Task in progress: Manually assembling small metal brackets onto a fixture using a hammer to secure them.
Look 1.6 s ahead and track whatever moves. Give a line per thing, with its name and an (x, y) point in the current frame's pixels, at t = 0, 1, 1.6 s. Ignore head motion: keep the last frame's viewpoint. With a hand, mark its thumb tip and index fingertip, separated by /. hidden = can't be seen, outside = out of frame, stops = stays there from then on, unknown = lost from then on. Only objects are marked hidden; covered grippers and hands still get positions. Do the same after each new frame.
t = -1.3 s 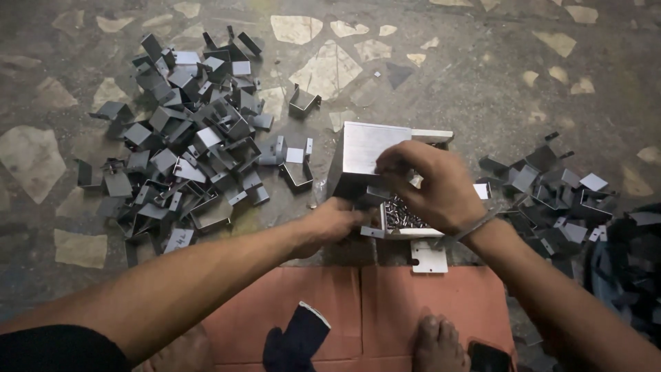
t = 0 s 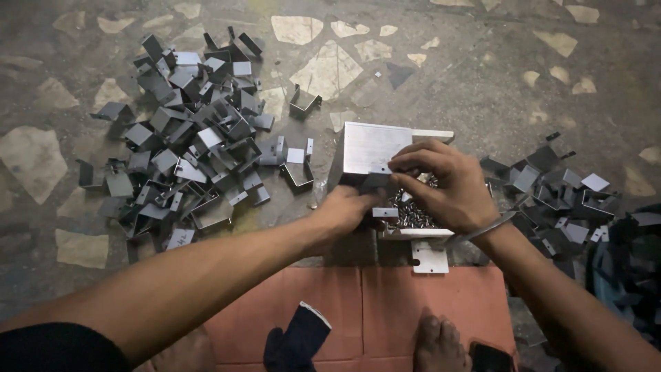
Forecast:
right hand: (396, 178)/(393, 165) (435, 205)/(447, 201) (437, 211)/(441, 218)

